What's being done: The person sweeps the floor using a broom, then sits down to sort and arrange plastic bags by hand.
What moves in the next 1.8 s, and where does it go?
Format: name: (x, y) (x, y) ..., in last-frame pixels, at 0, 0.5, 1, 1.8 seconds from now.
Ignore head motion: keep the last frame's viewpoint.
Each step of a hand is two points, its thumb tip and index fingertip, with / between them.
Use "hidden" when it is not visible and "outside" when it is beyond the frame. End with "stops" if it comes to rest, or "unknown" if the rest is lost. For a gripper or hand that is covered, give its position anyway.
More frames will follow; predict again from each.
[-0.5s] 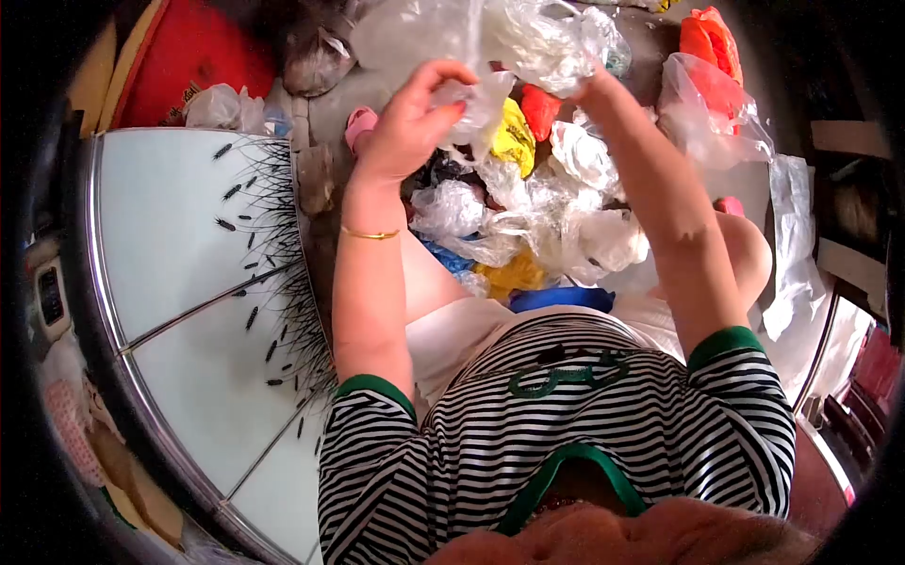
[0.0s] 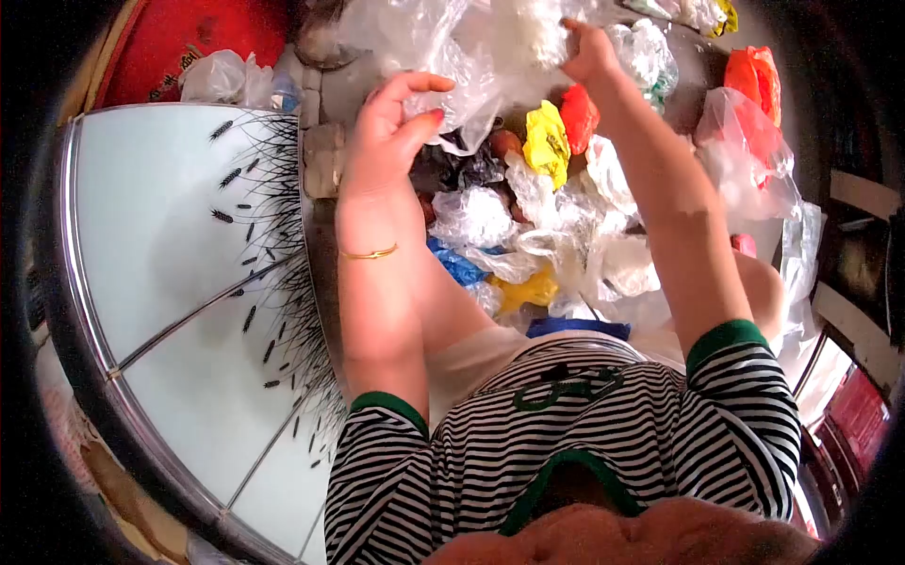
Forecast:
large translucent plastic bag: (438, 64) (427, 80) (494, 54) (452, 90)
crumpled white plastic bag bundle: (534, 31) outside stops
left hand: (439, 117)/(447, 90) (488, 156)/(529, 123) (418, 128)/(431, 106) (365, 83)/(335, 60)
right hand: (564, 20)/(548, 15) (496, 104)/(480, 99) (518, 74)/(513, 65) (523, 64)/(524, 48)

